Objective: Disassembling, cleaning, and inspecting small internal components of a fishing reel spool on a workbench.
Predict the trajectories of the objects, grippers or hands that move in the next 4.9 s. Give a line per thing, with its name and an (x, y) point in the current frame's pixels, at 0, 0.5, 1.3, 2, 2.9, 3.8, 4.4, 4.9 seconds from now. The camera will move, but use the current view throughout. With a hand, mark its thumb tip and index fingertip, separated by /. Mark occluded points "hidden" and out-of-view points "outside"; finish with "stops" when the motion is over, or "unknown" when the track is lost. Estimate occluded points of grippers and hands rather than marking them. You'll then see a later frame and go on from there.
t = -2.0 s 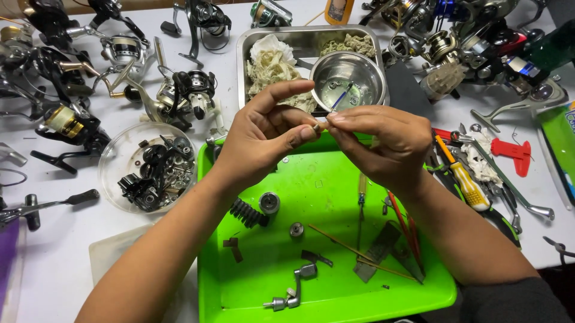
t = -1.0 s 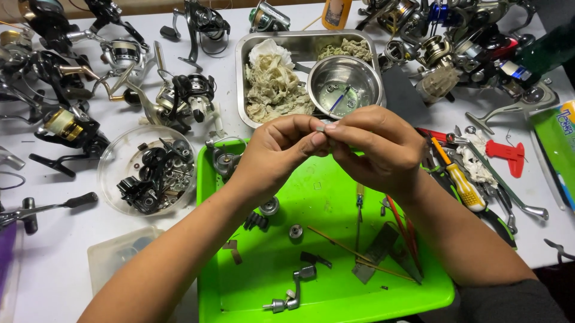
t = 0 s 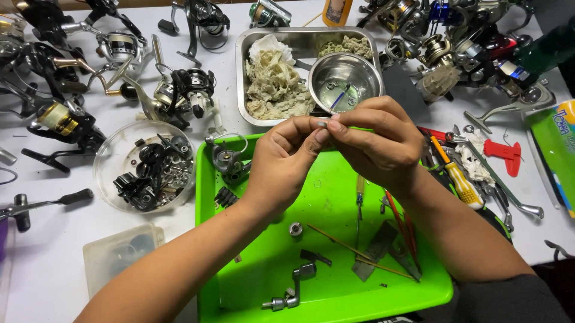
small dark sandpaper piece: (322, 123) (320, 125) (312, 140) hidden (334, 114) (318, 125) stops
left hand: (327, 131)/(331, 127) (331, 134)/(331, 120) (326, 151)/(327, 142) (322, 153)/(328, 143) (328, 134)/(330, 123) (332, 134)/(334, 127) (330, 138)/(333, 129) (330, 139)/(334, 129)
right hand: (327, 129)/(326, 127) (327, 128)/(325, 123) (318, 141)/(319, 140) (320, 138)/(324, 141) (339, 111)/(341, 108) (322, 133)/(325, 129) (324, 135)/(327, 132) (320, 136)/(323, 130)

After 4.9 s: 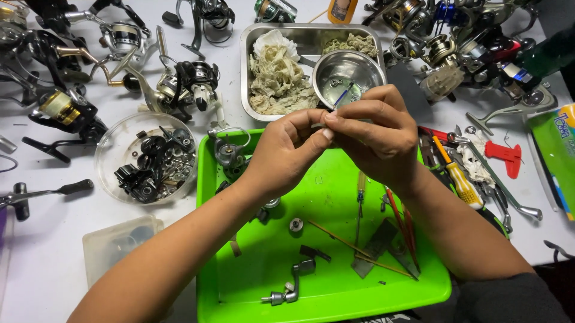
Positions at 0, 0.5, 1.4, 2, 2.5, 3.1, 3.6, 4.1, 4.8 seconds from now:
small dark sandpaper piece: (326, 116) (327, 113) (328, 118) (328, 119) (324, 123) (319, 124) (320, 120) (323, 113) (319, 124)

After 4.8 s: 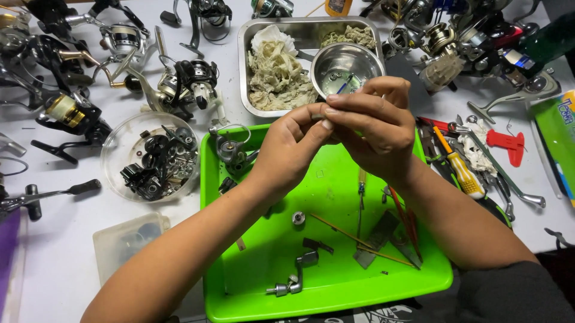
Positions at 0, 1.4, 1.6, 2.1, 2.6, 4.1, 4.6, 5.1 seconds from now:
small dark sandpaper piece: (318, 116) (341, 99) (334, 103) (328, 99) (328, 107) hidden hidden hidden
left hand: (328, 121)/(336, 113) (330, 115)/(332, 105) (329, 119)/(332, 107) (327, 116)/(324, 91) (328, 125)/(311, 72) (327, 118)/(327, 114) (326, 116)/(328, 113) (322, 113)/(324, 110)
right hand: (325, 118)/(327, 115) (343, 99)/(344, 97) (335, 104)/(337, 101) (335, 107)/(336, 102) (333, 110)/(332, 106) (330, 112)/(329, 105) (331, 108)/(331, 102) (326, 111)/(331, 105)

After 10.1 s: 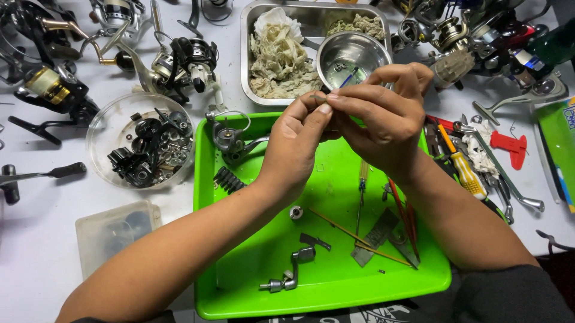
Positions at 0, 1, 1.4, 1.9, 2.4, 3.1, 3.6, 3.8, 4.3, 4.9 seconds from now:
small dark sandpaper piece: (321, 98) (326, 97) (324, 101) (322, 102) (335, 99) (325, 98) (333, 99) (321, 102) (329, 101) (340, 96)
right hand: (327, 103)/(330, 101) (330, 107)/(334, 99) (329, 109)/(332, 99) (331, 106)/(331, 99) (336, 106)/(340, 102) (333, 109)/(334, 100) (334, 108)/(337, 105) (328, 109)/(331, 102) (330, 109)/(335, 104) (345, 96)/(351, 93)

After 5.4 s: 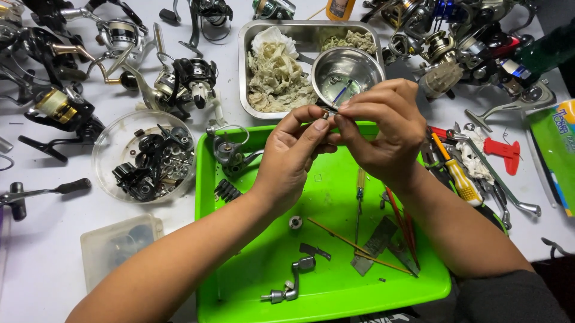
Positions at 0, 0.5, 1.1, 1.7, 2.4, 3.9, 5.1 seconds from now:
small dark sandpaper piece: (333, 110) (333, 110) hidden hidden (320, 104) (306, 125) (305, 134)
left hand: (323, 125)/(322, 116) (325, 123)/(328, 117) (326, 123)/(327, 117) (321, 119)/(324, 113) (318, 116)/(324, 119) (300, 135)/(306, 136) (301, 141)/(309, 138)
right hand: (338, 110)/(345, 113) (335, 111)/(340, 112) (323, 119)/(331, 115) (330, 110)/(334, 109) (324, 115)/(326, 117) (308, 135)/(309, 129) (307, 142)/(309, 135)

